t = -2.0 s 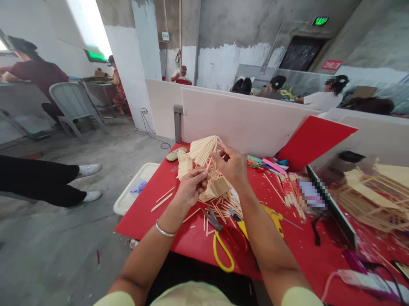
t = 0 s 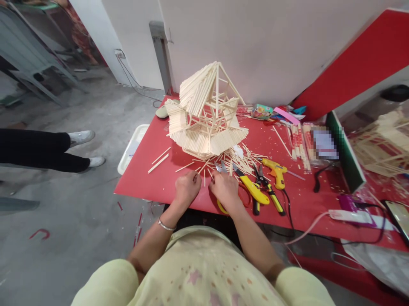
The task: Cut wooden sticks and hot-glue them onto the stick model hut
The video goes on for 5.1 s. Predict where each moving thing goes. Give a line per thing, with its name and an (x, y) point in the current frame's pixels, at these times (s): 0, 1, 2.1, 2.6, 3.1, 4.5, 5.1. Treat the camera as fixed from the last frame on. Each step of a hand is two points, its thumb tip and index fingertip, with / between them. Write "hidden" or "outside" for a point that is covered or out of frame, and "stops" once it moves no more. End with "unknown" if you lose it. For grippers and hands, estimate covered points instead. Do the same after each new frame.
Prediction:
thin wooden stick: hidden (204, 177) (212, 173) (211, 174) (223, 144) (202, 97) (200, 97)
left hand: (198, 175)/(198, 177) (201, 173)/(199, 182) (206, 178)/(203, 183) (208, 177)/(206, 183) (212, 163)/(215, 166) (196, 109)/(204, 113) (196, 107)/(203, 113)
right hand: (214, 181)/(214, 178) (208, 175)/(207, 171) (210, 174)/(209, 177) (210, 173)/(210, 174) (219, 153)/(227, 131) (206, 87)/(213, 63) (205, 89)/(213, 64)

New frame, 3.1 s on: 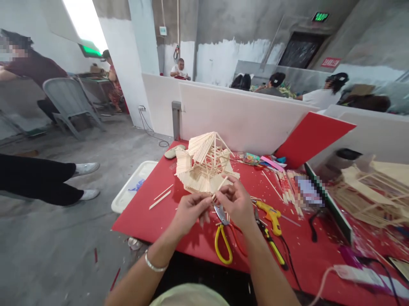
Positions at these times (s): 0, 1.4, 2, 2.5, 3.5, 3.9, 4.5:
yellow utility knife: (239, 224) (239, 224) (239, 224) (239, 224) (253, 229) (257, 230) (250, 221)
thin wooden stick: (220, 187) (206, 153) (205, 154) (206, 154) (228, 201) (241, 216) (230, 216)
left hand: (212, 201)/(214, 205) (202, 160)/(207, 163) (202, 159)/(206, 163) (205, 161)/(204, 165) (232, 210)/(231, 210) (246, 224)/(242, 221) (235, 218)/(233, 218)
right hand: (217, 193)/(223, 177) (209, 149)/(214, 136) (208, 150)/(213, 137) (208, 150)/(213, 137) (232, 193)/(226, 193) (261, 224)/(255, 219) (253, 231)/(256, 219)

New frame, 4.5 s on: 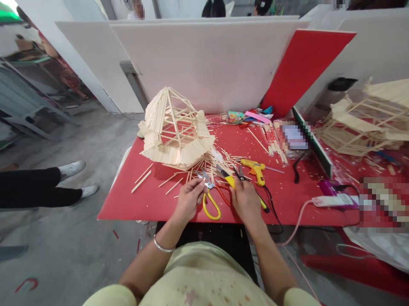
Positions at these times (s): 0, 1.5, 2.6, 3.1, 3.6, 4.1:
yellow utility knife: (229, 179) (217, 196) (215, 199) (213, 198) (266, 168) (221, 181)
thin wooden stick: (203, 180) (194, 191) (189, 192) (189, 193) (175, 194) (189, 178)
left hand: (207, 181)/(208, 181) (199, 189)/(200, 194) (192, 191)/(193, 195) (195, 191)/(194, 197) (181, 194)/(184, 198) (187, 182)/(191, 180)
right hand: (234, 188)/(236, 177) (221, 206)/(217, 190) (223, 203)/(218, 190) (218, 206)/(212, 193) (256, 178)/(259, 166) (200, 176)/(196, 171)

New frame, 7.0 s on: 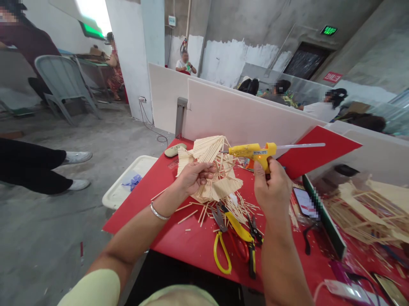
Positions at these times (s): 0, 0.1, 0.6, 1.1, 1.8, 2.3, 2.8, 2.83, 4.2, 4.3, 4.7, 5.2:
yellow hot glue gun: (256, 153) (255, 153) (256, 150) (253, 154) (247, 156) (247, 156) (262, 154) (261, 154) (263, 160) (263, 160) (258, 161) (246, 158)
left hand: (212, 164)/(213, 166) (212, 164)/(213, 166) (212, 164)/(212, 167) (212, 165)/(212, 169) (213, 165)/(212, 168) (212, 165)/(213, 168) (211, 176)/(211, 179) (211, 177)/(212, 179) (212, 180)/(210, 180) (212, 179)/(210, 180) (211, 178)/(210, 179) (211, 172)/(210, 174)
right hand: (257, 163)/(261, 158) (256, 163)/(260, 158) (257, 161)/(264, 154) (242, 165)/(263, 157) (245, 168)/(256, 159) (246, 168)/(257, 159) (256, 165)/(268, 162) (256, 166)/(268, 162) (262, 172)/(271, 167) (262, 173)/(270, 167) (257, 173)/(266, 166) (248, 170)/(256, 162)

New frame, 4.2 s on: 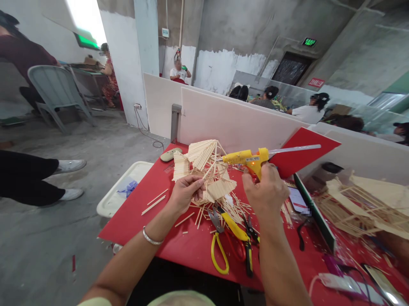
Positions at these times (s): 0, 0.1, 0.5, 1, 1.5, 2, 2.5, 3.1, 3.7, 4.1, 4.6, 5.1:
yellow hot glue gun: (250, 160) (249, 160) (245, 161) (236, 159) (237, 159) (268, 201) (262, 233) stops
thin wooden stick: (210, 169) (210, 169) (208, 169) (206, 161) (207, 161) (208, 162) (207, 161) (209, 158) stops
left hand: (205, 180)/(204, 181) (204, 180)/(204, 181) (204, 178)/(204, 180) (204, 173)/(203, 176) (205, 172)/(204, 175) (207, 171)/(206, 173) (206, 169)/(204, 172) (207, 167)/(206, 169) (201, 165)/(204, 168) (202, 166)/(204, 168) (205, 168)/(203, 168) (204, 168)/(202, 169)
right hand: (250, 171)/(257, 166) (250, 171)/(257, 166) (246, 172)/(253, 166) (238, 170)/(245, 162) (237, 169)/(246, 163) (259, 211)/(270, 209) (257, 212)/(257, 206) (212, 156)/(220, 160) (210, 153)/(218, 154) stops

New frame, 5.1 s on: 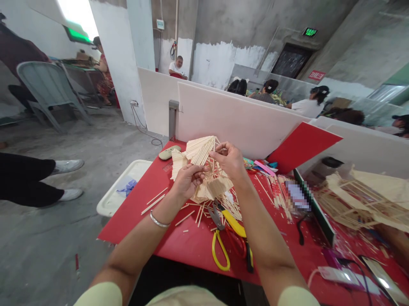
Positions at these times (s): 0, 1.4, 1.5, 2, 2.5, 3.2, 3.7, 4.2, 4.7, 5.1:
left hand: (204, 167)/(201, 167) (204, 167)/(202, 168) (204, 167)/(202, 169) (204, 169)/(202, 170) (198, 182)/(196, 176) (210, 178)/(205, 176) (208, 183)/(208, 181) (207, 190)/(208, 191) (213, 224)/(215, 225) (202, 214)/(202, 215)
right hand: (210, 151)/(217, 151) (218, 155)/(223, 150) (219, 156)/(220, 156) (229, 165)/(224, 166) (242, 185)/(236, 179) (237, 195)/(233, 194) (224, 187)/(219, 184) (217, 199)/(212, 194) (230, 227)/(227, 223) (228, 228)/(224, 225)

